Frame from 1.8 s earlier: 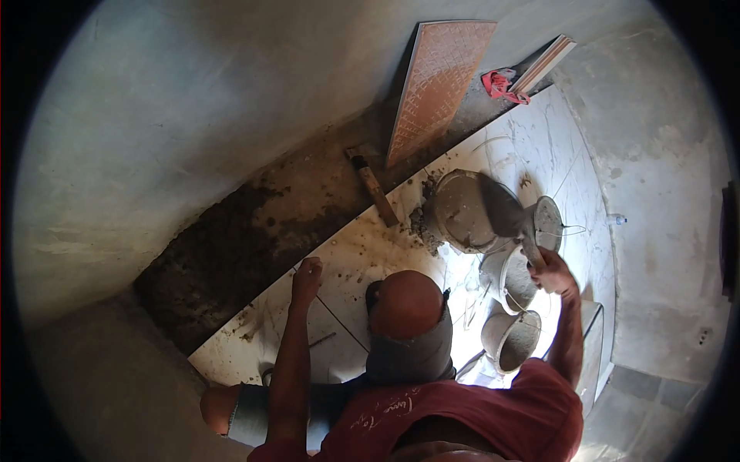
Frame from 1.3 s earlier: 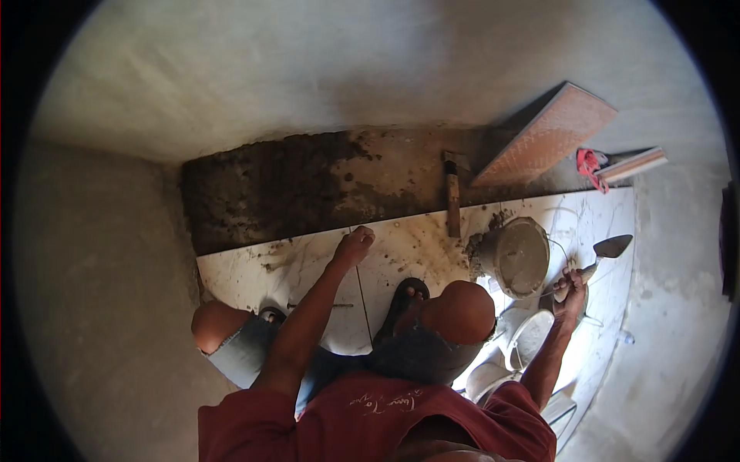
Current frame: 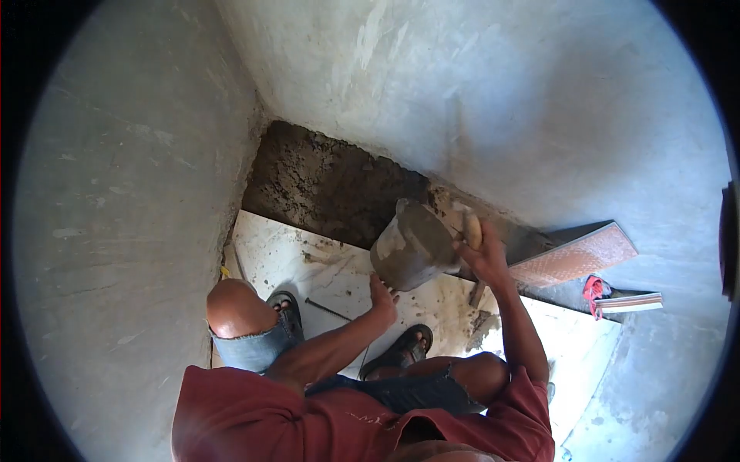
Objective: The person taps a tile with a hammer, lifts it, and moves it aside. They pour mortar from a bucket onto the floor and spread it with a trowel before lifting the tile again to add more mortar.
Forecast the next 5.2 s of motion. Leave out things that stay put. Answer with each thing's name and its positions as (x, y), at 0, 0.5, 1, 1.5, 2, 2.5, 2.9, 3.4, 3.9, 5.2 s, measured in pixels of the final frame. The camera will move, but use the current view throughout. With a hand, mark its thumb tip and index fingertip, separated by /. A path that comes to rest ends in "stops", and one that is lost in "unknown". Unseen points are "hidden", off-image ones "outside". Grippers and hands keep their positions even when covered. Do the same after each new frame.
pointed steel trowel with wooden handle: (468, 219) (467, 222) (515, 232) (522, 236) (522, 242) (521, 243) (507, 245) (514, 258) (525, 256) (614, 330)
mortar-stained gray bucket: (413, 246) (427, 236) (435, 239) (447, 227) (445, 229) (448, 232) (451, 229) (458, 225) (451, 226) (565, 343)
left hand: (371, 266)/(383, 270) (394, 249)/(404, 256) (408, 258)/(400, 231) (424, 236)/(414, 208) (431, 223)/(415, 202) (444, 222)/(423, 201) (466, 207)/(443, 186) (483, 195)/(464, 174) (454, 182)/(443, 180) (425, 244)/(419, 237)
right hand: (459, 240)/(470, 221) (466, 243)/(477, 234) (485, 248)/(497, 247) (494, 244)/(507, 243) (491, 247)/(500, 243) (491, 251)/(501, 248) (484, 254)/(498, 255) (490, 265)/(491, 265) (497, 274)/(503, 270) (598, 341)/(604, 343)

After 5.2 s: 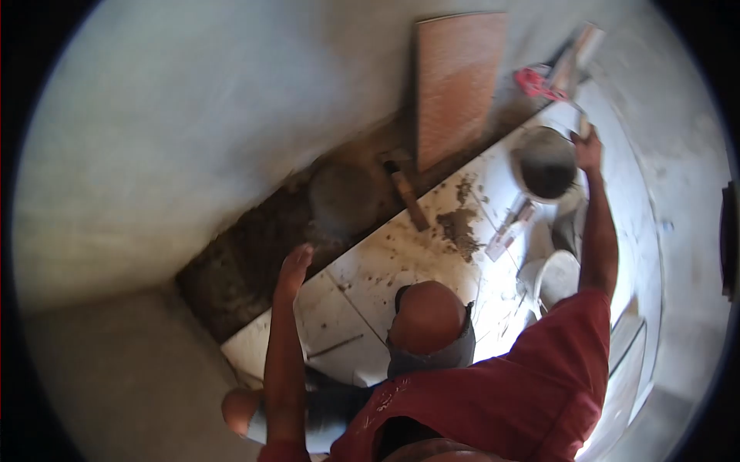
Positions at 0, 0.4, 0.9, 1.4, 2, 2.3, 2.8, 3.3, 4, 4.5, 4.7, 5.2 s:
pointed steel trowel with wooden handle: (576, 102) (546, 114) (353, 219) (346, 220) (330, 219) (302, 235) (322, 215) (315, 233) (322, 228) (344, 212) (343, 206) (314, 234)
left hand: (311, 247)/(310, 242) (329, 333)/(321, 315) (336, 394)/(333, 373) (327, 423)/(329, 398) (328, 427)/(327, 401) (331, 420)/(329, 393) (319, 412)/(320, 388) (322, 409)/(324, 382) (328, 413)/(330, 386) (331, 405)/(335, 375) (329, 406)/(333, 376) (321, 410)/(327, 379)
right hand: (572, 130)/(582, 124) (550, 148)/(559, 136) (391, 246)/(387, 224) (342, 261)/(355, 248) (323, 252)/(332, 239) (307, 267)/(318, 253) (312, 240)/(328, 233) (317, 262)/(330, 247) (319, 257)/(330, 247) (329, 254)/(342, 241) (321, 235)/(332, 229) (318, 268)/(327, 253)

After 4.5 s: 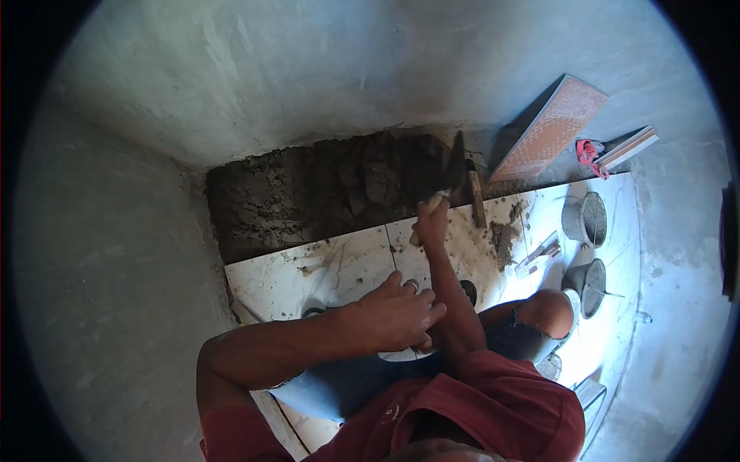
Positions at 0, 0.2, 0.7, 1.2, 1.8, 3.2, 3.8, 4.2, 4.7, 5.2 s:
pointed steel trowel with wooden handle: (450, 177) (440, 173) (403, 186) (437, 190) (399, 191) (426, 149) (488, 155) (456, 171) (395, 208) (348, 202)
left hand: (423, 342)/(433, 309) (418, 343)/(428, 310) (414, 344)/(428, 310) (408, 357)/(423, 325) (429, 360)/(439, 327) (420, 359)/(430, 326) (422, 351)/(434, 318) (425, 359)/(436, 329) (417, 356)/(429, 326) (418, 353)/(428, 324)
right hand: (419, 206)/(433, 201) (410, 189)/(416, 190) (391, 218)/(406, 209) (417, 215)/(422, 211) (374, 225)/(390, 215) (414, 175)/(416, 170) (451, 165)/(457, 151) (446, 192)/(457, 178) (372, 240)/(385, 229) (348, 234)/(357, 218)

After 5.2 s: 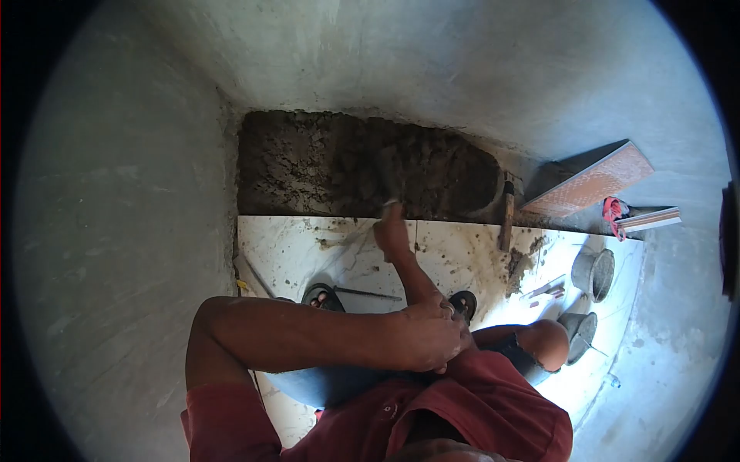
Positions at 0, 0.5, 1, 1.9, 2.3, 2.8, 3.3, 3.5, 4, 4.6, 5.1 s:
pointed steel trowel with wooden handle: (391, 188) (379, 198) (352, 207) (360, 207) (425, 190) (399, 208) (412, 206) (429, 231) (341, 269) (398, 221) (412, 203)
left hand: (442, 364)/(457, 337) (429, 369)/(446, 343) (436, 369)/(451, 345) (435, 372)/(453, 342) (434, 366)/(452, 337) (439, 366)/(451, 344) (433, 378)/(444, 354) (440, 367)/(452, 340) (438, 366)/(435, 341) (433, 338)/(430, 299) (403, 330)/(410, 296)
right hand: (382, 220)/(395, 206) (374, 229)/(384, 211) (349, 242)/(359, 226) (363, 236)/(372, 229) (420, 219)/(430, 214) (423, 217)/(425, 205) (441, 221)/(442, 208) (456, 236)/(458, 224) (365, 271)/(367, 265) (419, 235)/(415, 232) (435, 218)/(436, 206)

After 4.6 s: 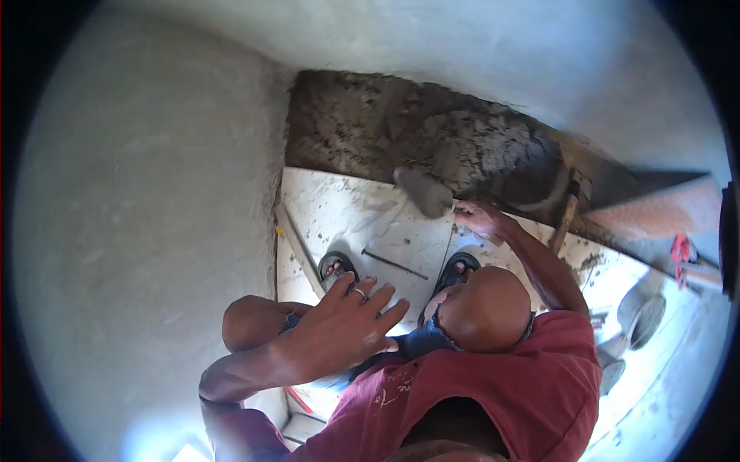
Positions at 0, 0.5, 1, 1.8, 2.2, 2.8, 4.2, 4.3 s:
pointed steel trowel with wooden handle: (435, 199) (456, 181) (416, 172) (490, 154) (480, 153) (430, 144) (536, 166) (541, 171)
left hand: (394, 340)/(405, 299) (380, 318)/(399, 286) (359, 323)/(375, 290) (353, 327)/(373, 294) (355, 336)/(374, 303) (355, 327)/(374, 295) (356, 331)/(379, 299) (356, 332)/(378, 300)
right hand: (452, 218)/(453, 214) (477, 203)/(482, 189) (438, 187)/(439, 172) (476, 185)/(487, 184) (460, 174)/(473, 168) (448, 163)/(457, 163) (504, 184)/(514, 192) (505, 183)/(513, 191)

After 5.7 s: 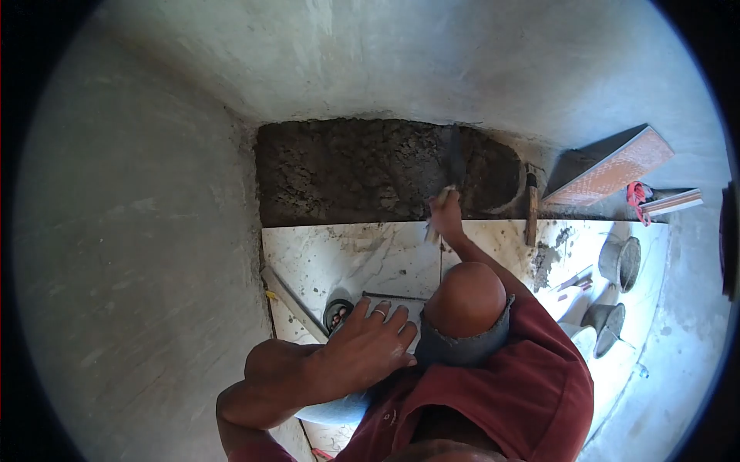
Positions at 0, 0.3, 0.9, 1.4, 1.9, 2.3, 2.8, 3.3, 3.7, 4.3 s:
pointed steel trowel with wooden handle: (452, 171) (370, 180) (407, 179) (434, 165) (460, 187) (458, 191) (441, 180) (433, 173) (409, 169) (378, 207)
left hand: (410, 358)/(405, 327) (409, 353)/(401, 323) (403, 362)/(396, 332) (414, 355)/(415, 320) (424, 354)/(426, 310) (440, 358)/(444, 318) (437, 360)/(439, 319) (439, 366)/(444, 325) (434, 366)/(438, 324) (431, 361)/(434, 320)
right hand: (423, 201)/(435, 198) (385, 211)/(392, 195) (407, 207)/(419, 197) (434, 202)/(436, 195) (437, 201)/(451, 200) (429, 205)/(443, 207) (408, 196)/(423, 196) (397, 188)/(412, 188) (379, 186)/(395, 185) (357, 226)/(374, 219)

